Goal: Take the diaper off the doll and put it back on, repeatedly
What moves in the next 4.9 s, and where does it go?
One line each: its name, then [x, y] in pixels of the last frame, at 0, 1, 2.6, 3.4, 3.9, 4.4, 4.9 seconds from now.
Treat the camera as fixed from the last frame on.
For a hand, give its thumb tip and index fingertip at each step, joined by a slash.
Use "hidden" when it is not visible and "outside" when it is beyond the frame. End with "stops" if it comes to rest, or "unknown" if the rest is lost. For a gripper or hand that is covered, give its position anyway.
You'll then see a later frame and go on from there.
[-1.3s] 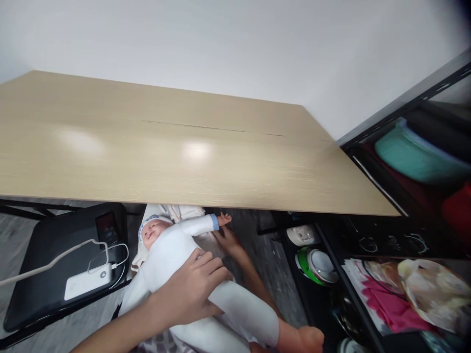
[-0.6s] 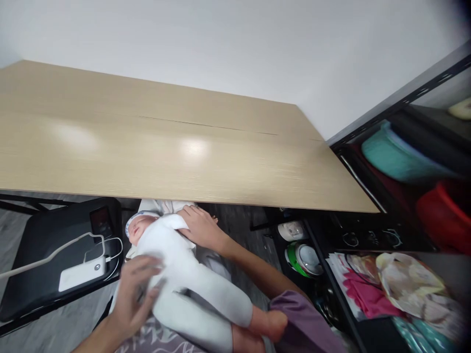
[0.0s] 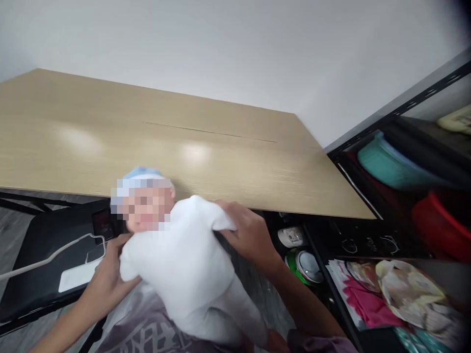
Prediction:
baby doll in white outfit: [190, 275] [200, 148] [201, 118] stops
white disposable diaper: [191, 208] [191, 208] [191, 208] [196, 250] [194, 220] [194, 215] [195, 200]
left hand: [142, 265]/[132, 240] [178, 142]/[168, 137] [172, 136]/[164, 122] [191, 248]/[187, 244] [193, 221]/[190, 214] [193, 219]/[189, 217] [177, 183]/[181, 181]
right hand: [217, 221]/[210, 205] [224, 146]/[227, 143] [226, 153]/[236, 138] [204, 252]/[200, 246] [203, 230]/[204, 219] [201, 206]/[204, 189] [186, 201]/[187, 182]

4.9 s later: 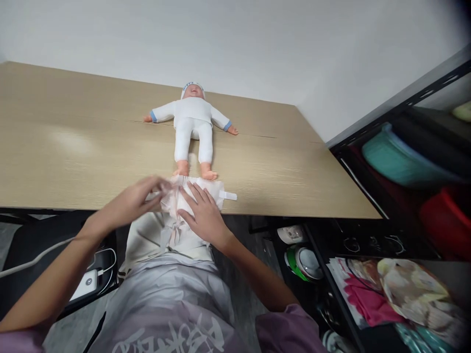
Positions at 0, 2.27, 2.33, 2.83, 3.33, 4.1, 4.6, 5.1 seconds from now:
baby doll in white outfit: [194, 117] [194, 106] [193, 106] [191, 117] [191, 117] [192, 133] stops
white disposable diaper: [188, 211] [193, 154] [193, 155] [192, 152] [192, 153] [194, 138] [194, 122] [194, 140]
left hand: [166, 193]/[172, 189] [212, 139]/[218, 125] [209, 141]/[216, 126] [162, 162]/[182, 160] unknown
right hand: [179, 211]/[180, 188] [200, 141]/[203, 127] [201, 141]/[203, 127] [219, 162]/[206, 158] [208, 164]/[203, 153] [209, 134]/[206, 139] [202, 108]/[202, 115] [210, 124]/[214, 129]

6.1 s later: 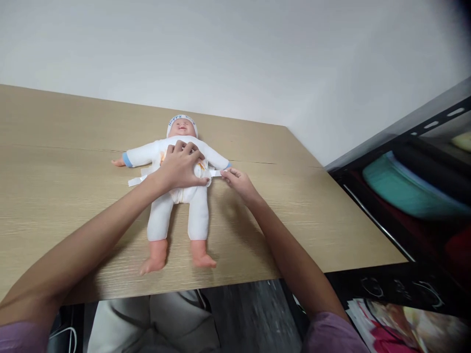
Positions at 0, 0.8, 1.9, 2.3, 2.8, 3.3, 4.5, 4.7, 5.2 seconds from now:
left hand: [207, 181]/[203, 160] [206, 179]/[204, 154] [151, 159]/[138, 171] [167, 147]/[165, 153] [166, 154]/[161, 155] [173, 215]/[168, 216] [175, 200]/[164, 194] [174, 199]/[155, 188] [177, 198]/[171, 195]
right hand: [219, 169]/[225, 178] [204, 177]/[194, 161] [159, 172]/[161, 148] [169, 157]/[164, 140] [181, 156]/[169, 139] [190, 222]/[185, 224] [185, 202]/[192, 195] [190, 198]/[201, 191] [187, 199]/[192, 201]

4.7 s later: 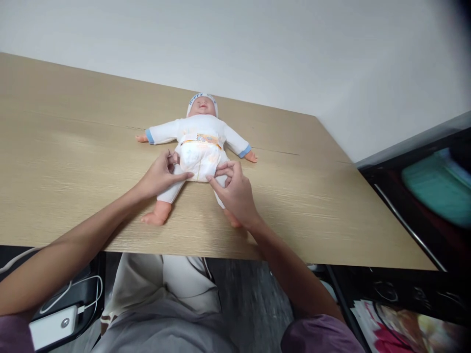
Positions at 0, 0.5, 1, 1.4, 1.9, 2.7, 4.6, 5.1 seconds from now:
baby doll in white outfit: [201, 140] [201, 140] [201, 140] [201, 140] [201, 140] [201, 144] [183, 328] [182, 325]
white disposable diaper: [200, 159] [200, 159] [200, 160] [201, 158] [201, 160] [201, 161] [210, 341] [207, 337]
left hand: [193, 175]/[175, 163] [196, 174]/[189, 172] [195, 172]/[190, 167] [195, 167]/[188, 168] [186, 162]/[188, 168] [178, 138]/[168, 134] unknown
right hand: [208, 176]/[219, 170] [206, 176]/[210, 179] [206, 175]/[210, 181] [208, 173]/[213, 179] [212, 185]/[210, 176] [228, 143]/[231, 142] [202, 277]/[197, 259] [199, 278]/[194, 271]

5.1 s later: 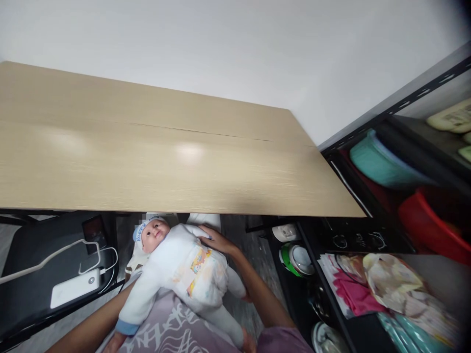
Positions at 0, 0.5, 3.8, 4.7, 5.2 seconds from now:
baby doll in white outfit: [185, 265] [184, 267] [168, 287] [164, 279] [165, 278]
white disposable diaper: [205, 276] [203, 270] [207, 242] [204, 244] [203, 245]
right hand: [197, 238]/[193, 234] [200, 237]/[197, 230] [216, 248]/[219, 246] unknown

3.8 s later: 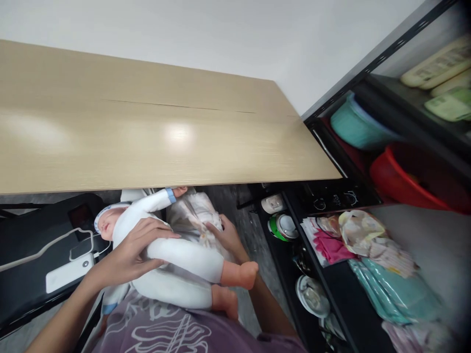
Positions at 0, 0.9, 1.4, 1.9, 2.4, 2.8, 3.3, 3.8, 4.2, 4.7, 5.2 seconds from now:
baby doll in white outfit: [151, 250] [151, 246] [152, 247] [151, 247] [150, 247] [151, 247] [150, 257] [162, 263] [179, 201] [171, 161] [169, 124]
white disposable diaper: [195, 216] [194, 219] [193, 221] [181, 205] [182, 214] [179, 207] stops
left hand: [166, 257]/[176, 238] [190, 265]/[190, 247] [190, 265]/[191, 247] [190, 264]/[191, 247] [188, 264]/[189, 246] [190, 271]/[196, 252] [116, 266]/[103, 257] [118, 272]/[103, 250] [143, 193]/[137, 169] [139, 153]/[131, 147] [142, 118]/[132, 110]

